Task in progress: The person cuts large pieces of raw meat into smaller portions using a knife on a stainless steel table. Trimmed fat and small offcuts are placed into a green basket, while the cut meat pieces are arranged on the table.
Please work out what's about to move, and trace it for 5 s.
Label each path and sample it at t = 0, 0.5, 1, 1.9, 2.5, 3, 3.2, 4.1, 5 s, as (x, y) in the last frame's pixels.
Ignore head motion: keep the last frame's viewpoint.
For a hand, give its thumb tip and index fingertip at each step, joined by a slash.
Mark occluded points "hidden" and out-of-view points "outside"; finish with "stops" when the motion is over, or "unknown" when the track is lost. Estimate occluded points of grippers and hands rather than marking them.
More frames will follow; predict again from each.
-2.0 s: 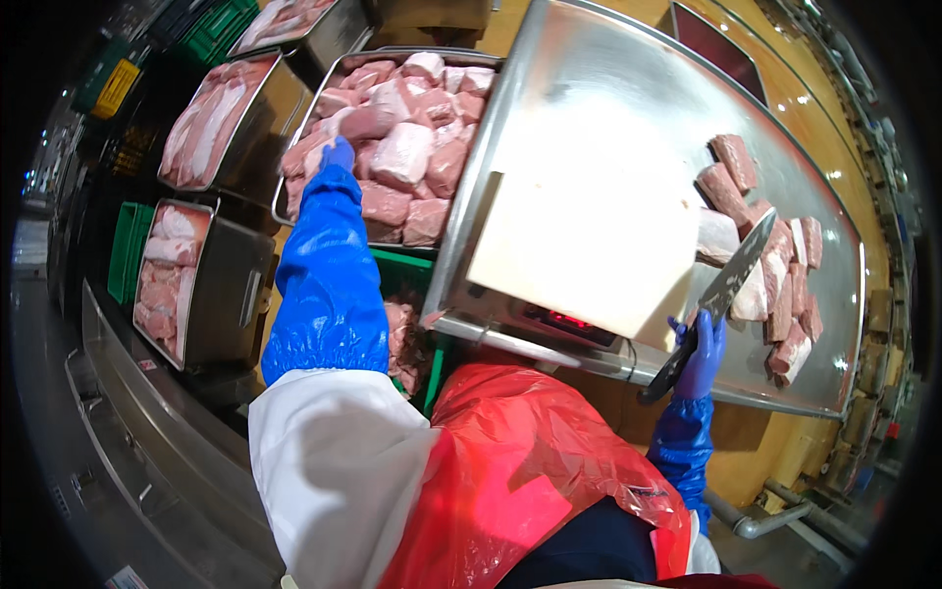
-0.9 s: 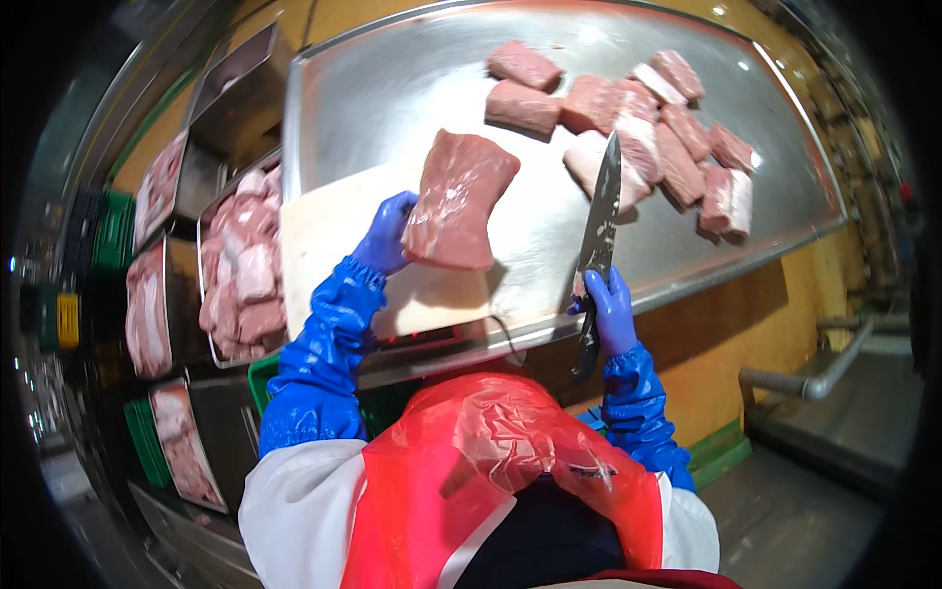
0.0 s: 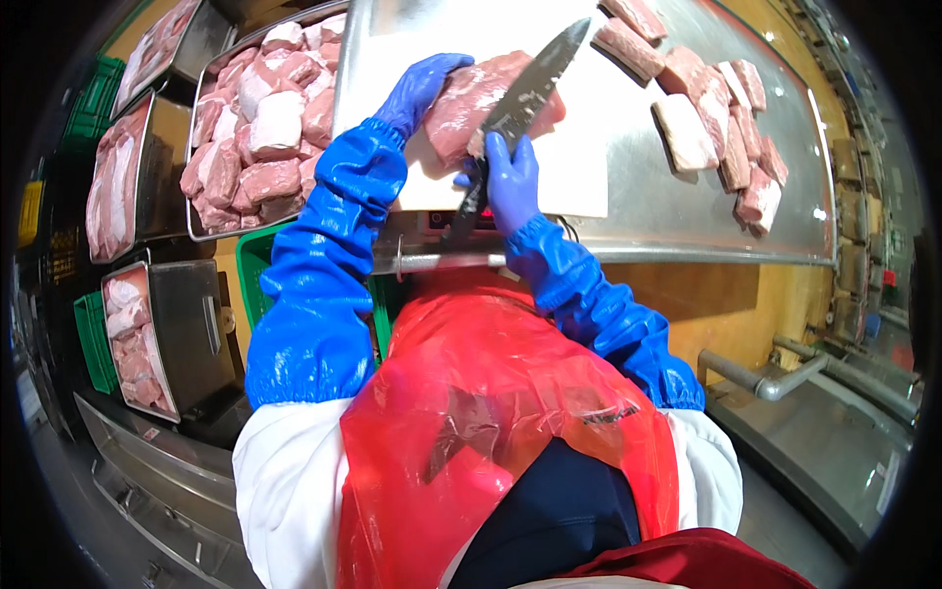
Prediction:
large knife with black handle: (509, 121) (461, 122) (585, 169) (514, 157) (479, 148) (476, 119) (578, 134) (543, 200) (463, 116)
thick pork loin piece: (486, 103) (505, 102) stops
left hand: (472, 75)/(479, 67) (471, 164)/(467, 155) (460, 165)/(455, 163) (440, 186)/(440, 178) (409, 166)/(410, 145) (331, 263)/(331, 261) (373, 212)/(364, 197) (416, 164)/(409, 148) (465, 151)/(462, 155)
right hand: (505, 137)/(505, 133) (510, 163)/(490, 114) (623, 224)/(608, 175) (561, 208)/(539, 151) (544, 223)/(525, 161) (518, 180)/(510, 118) (567, 158)/(588, 111) (591, 253)/(574, 195) (513, 177)/(483, 119)

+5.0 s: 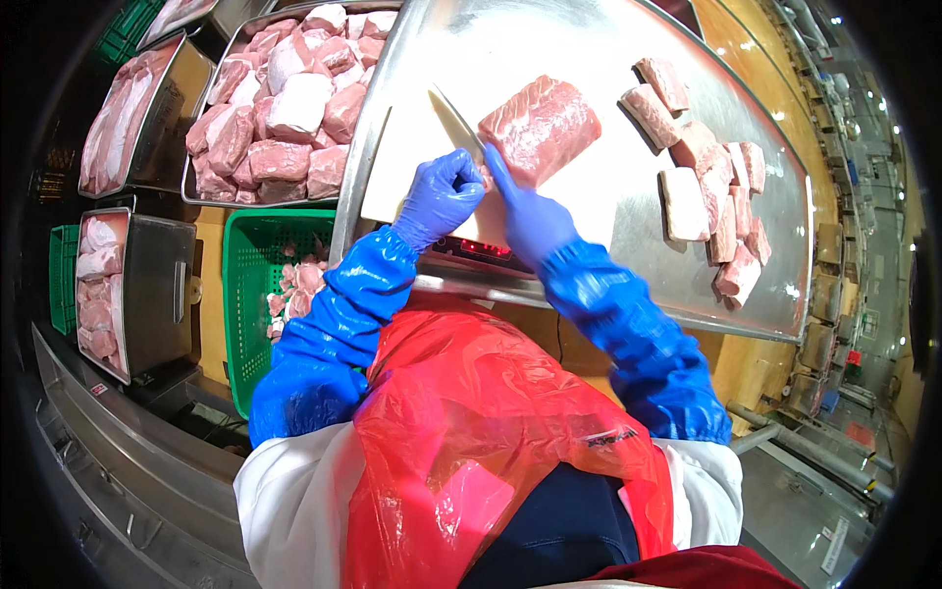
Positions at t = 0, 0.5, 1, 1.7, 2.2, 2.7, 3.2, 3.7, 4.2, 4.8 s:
large knife with black handle: (478, 147) (612, 213) (580, 215) (482, 166) (552, 278) (452, 166) (456, 186) (568, 185) (489, 167) (563, 222)
thick pork loin piece: (540, 130) (540, 130) (489, 171) (505, 163) (505, 163) (505, 163) (505, 163) (498, 163) (517, 147) (511, 151)
small pork offcut: hidden hidden hidden hidden (444, 188) (434, 188) (393, 188) hidden hidden hidden
left hand: (475, 182)/(471, 186) (416, 208)/(415, 188) (458, 127)/(461, 131) (459, 224)/(461, 213) (426, 187)/(411, 176) (446, 198)/(430, 186) (374, 190)/(362, 193) (444, 148)/(430, 116) (418, 182)/(420, 171) (455, 170)/(450, 159)
right hand: (515, 215)/(497, 154) (616, 279)/(631, 233) (565, 242)/(599, 207) (507, 237)/(508, 177) (606, 330)/(587, 284) (493, 253)/(486, 188) (495, 270)/(477, 199) (565, 172)/(586, 141) (506, 227)/(512, 173) (582, 298)/(584, 242)

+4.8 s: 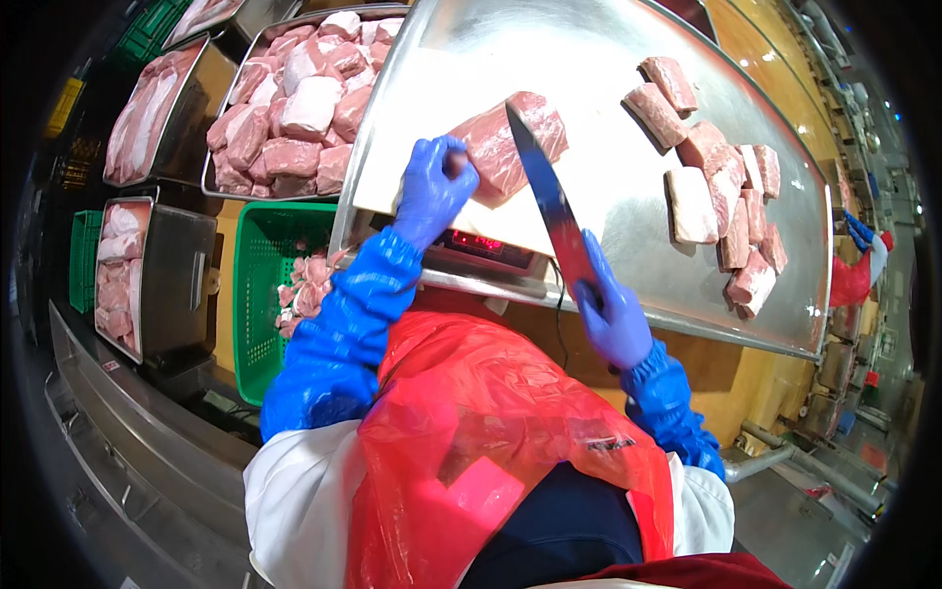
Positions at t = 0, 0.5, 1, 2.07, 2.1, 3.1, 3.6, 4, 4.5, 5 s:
large knife with black handle: (556, 214) (527, 237) (473, 121) (496, 205) (489, 191) (441, 115) (571, 256) (523, 168) (441, 144) (443, 134)
thick pork loin piece: (508, 144) (519, 144) (519, 144) (519, 144) (519, 144) (530, 143) (509, 156) (511, 141) (511, 141) (380, 197)
left hand: (454, 162)/(449, 151) (419, 152)/(410, 150) (444, 172)/(446, 155) (455, 175)/(448, 169) (460, 184)/(453, 178) (566, 160)/(581, 126) (538, 158)/(566, 140) (460, 200)/(458, 195) (389, 223)/(385, 216) (339, 209)/(352, 185)
right hand: (574, 293)/(577, 234) (575, 303)/(546, 244) (482, 172)/(495, 111) (524, 259)/(506, 194) (520, 250)/(501, 185) (510, 215)/(495, 176) (636, 310)/(603, 267) (560, 254)/(561, 195) (491, 197)/(468, 139) (437, 134)/(438, 140)

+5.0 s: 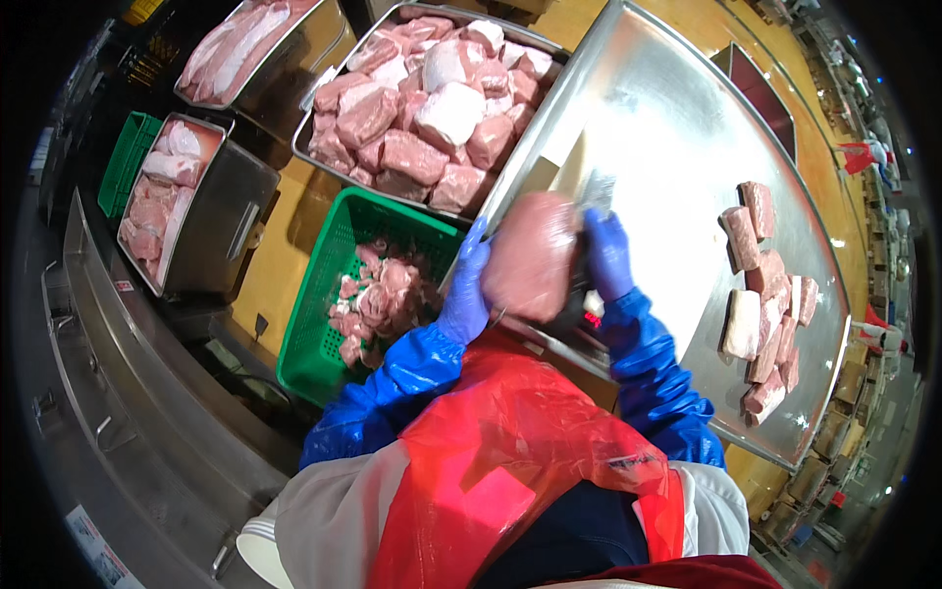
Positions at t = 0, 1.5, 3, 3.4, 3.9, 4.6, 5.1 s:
large knife with black handle: (595, 214) (713, 412) (635, 257) (666, 308) (637, 336) (655, 317) (627, 324)
pork loin piece with white fat cap: (742, 324) (721, 352) (662, 251) stops
left hand: (481, 248)/(493, 224) (724, 360)/(720, 347) (618, 286)/(628, 277) (603, 285)/(609, 271) (590, 265)/(592, 255) (578, 262)/(575, 251) (592, 244)/(589, 238)
right hand: (593, 214)/(585, 214) (711, 409)/(705, 398) (654, 313)/(661, 270) (677, 377)/(688, 336) (656, 404)/(662, 359) (650, 379)/(676, 326) (624, 406)/(639, 339)

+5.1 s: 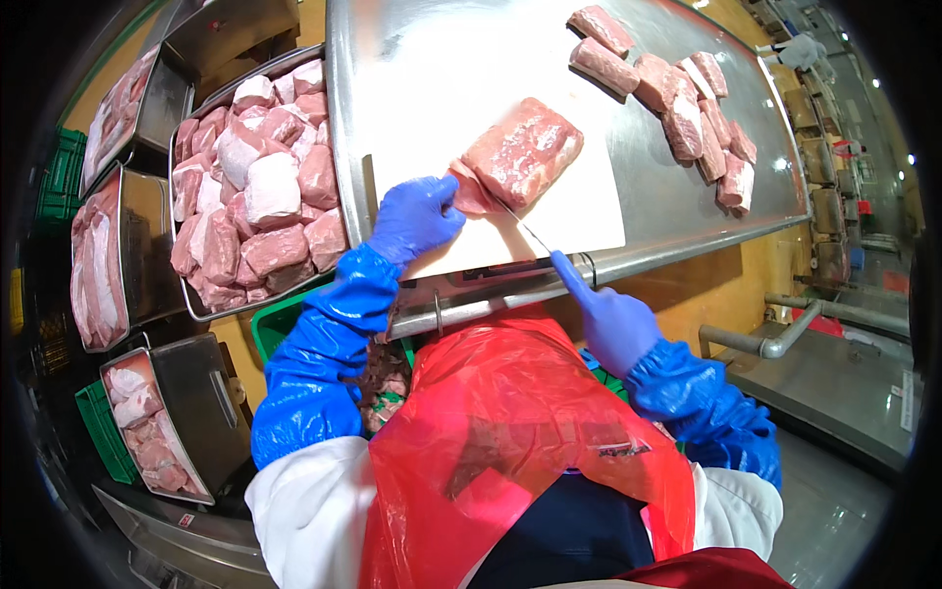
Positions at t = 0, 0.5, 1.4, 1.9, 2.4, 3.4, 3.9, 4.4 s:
large knife with black handle: (542, 244) (619, 196) (631, 188) (554, 112) (498, 182) (564, 244) (495, 159) (550, 256)
pork loin piece with white fat cap: (523, 153) (523, 153) (429, 205) (506, 165) (515, 154) stops
thin pork slice: (471, 193) (385, 155) hidden hidden hidden hidden hidden hidden
fatty pork trimming: hidden hidden hidden hidden hidden (487, 209) (465, 209) (457, 185)
left hand: (452, 204)/(446, 200) (387, 167)/(390, 158) (397, 172)/(363, 168) (480, 167)/(450, 138) (517, 228)/(520, 219) (466, 211)/(466, 207) (465, 227)/(461, 212) (446, 201)/(437, 176)
right hand: (598, 316)/(563, 250) (633, 261)/(640, 204) (627, 215)/(639, 173) (546, 114)/(564, 83) (561, 214)/(535, 181) (624, 284)/(596, 247) (514, 226)/(521, 164) (610, 319)/(586, 264)

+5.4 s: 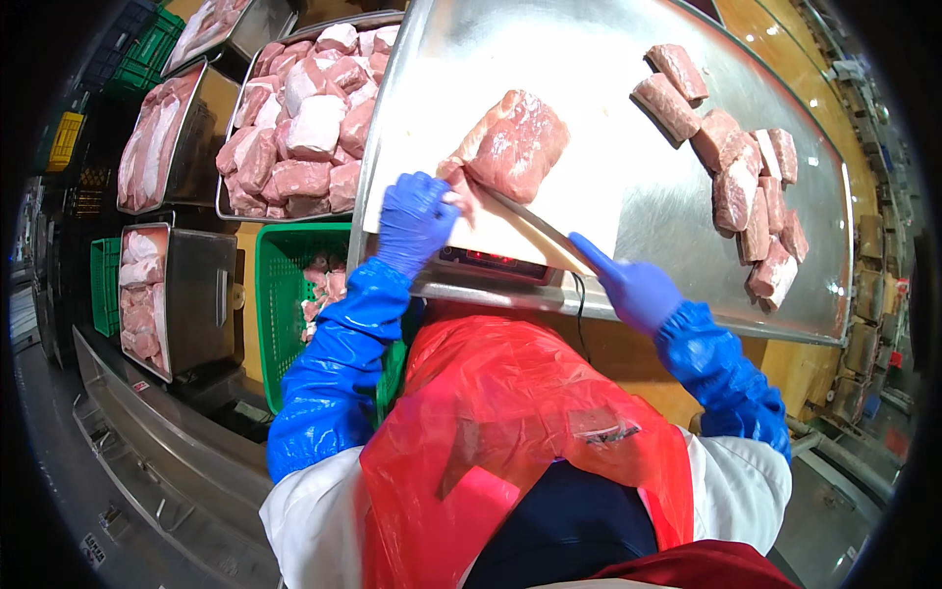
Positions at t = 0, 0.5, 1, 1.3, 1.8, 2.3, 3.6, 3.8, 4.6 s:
large knife with black handle: (548, 231) (477, 127) (499, 207) (449, 146) (658, 218) (562, 210) (537, 177) (659, 186) (576, 143)
pork loin piece with white fat cap: (514, 147) (514, 147) (514, 147) (514, 147) (514, 147) (476, 188) (472, 176) (485, 183) (485, 183)
fatty pork trimming: (458, 191) (464, 172) (470, 196) (453, 203) hidden hidden hidden hidden hidden
left hand: (442, 203)/(439, 188) (448, 207)/(444, 190) (461, 209)/(459, 185) (446, 227)/(443, 220) (497, 198)/(502, 181) (496, 188)/(475, 130) (377, 102)/(424, 97) (557, 120)/(560, 88) (339, 255)/(311, 232)
right hand: (615, 281)/(576, 233) (483, 191)/(494, 129) (539, 302)/(525, 231) (488, 216)/(475, 155) (646, 240)/(677, 199) (562, 269)/(587, 215) (548, 206)/(548, 155) (648, 206)/(649, 173) (560, 150)/(562, 133)

